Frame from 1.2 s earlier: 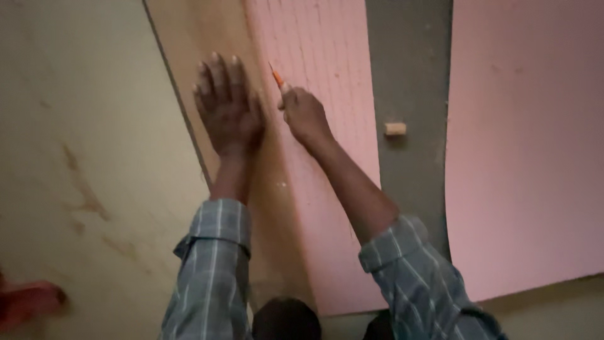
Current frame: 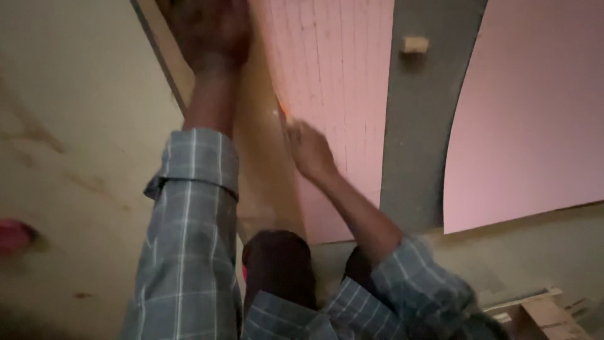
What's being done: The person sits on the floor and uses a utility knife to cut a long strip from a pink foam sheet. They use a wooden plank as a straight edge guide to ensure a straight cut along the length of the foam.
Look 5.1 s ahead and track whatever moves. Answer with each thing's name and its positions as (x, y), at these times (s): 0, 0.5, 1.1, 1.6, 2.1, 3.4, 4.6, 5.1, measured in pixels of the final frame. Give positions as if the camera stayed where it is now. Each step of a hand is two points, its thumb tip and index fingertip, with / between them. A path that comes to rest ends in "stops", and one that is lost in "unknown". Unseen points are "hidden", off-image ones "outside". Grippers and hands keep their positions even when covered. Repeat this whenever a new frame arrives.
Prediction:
orange utility knife: (287, 116) (312, 235) (301, 44) outside outside outside hidden hidden
right hand: (291, 124)/(293, 133) (315, 236)/(314, 236) (299, 62)/(308, 58) outside outside outside outside unknown

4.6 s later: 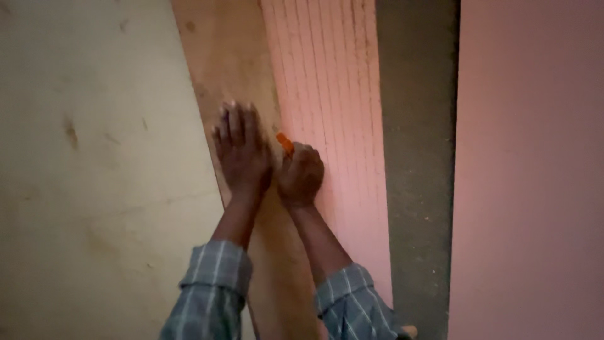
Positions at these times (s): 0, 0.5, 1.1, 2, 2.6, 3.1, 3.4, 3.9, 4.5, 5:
orange utility knife: (285, 144) (287, 75) (268, 8) (275, 48) (278, 149) (294, 226) (293, 140) outside outside (268, 75)
left hand: (265, 145)/(250, 115) (267, 129)/(249, 97) (267, 133)/(249, 101) (266, 130)/(250, 98) (211, 50)/(185, 6) (199, 21)/outside (214, 63)/(189, 18) (259, 117)/(243, 84) (267, 122)/(249, 89) (232, 38)/outside
right hand: (287, 151)/(292, 145) (289, 88)/(289, 91) (273, 22)/(269, 38) (282, 50)/(279, 84) (281, 156)/(285, 173) (298, 229)/(302, 243) (299, 147)/(292, 165) outside/(273, 37) outside/(275, 28) (271, 76)/(274, 111)

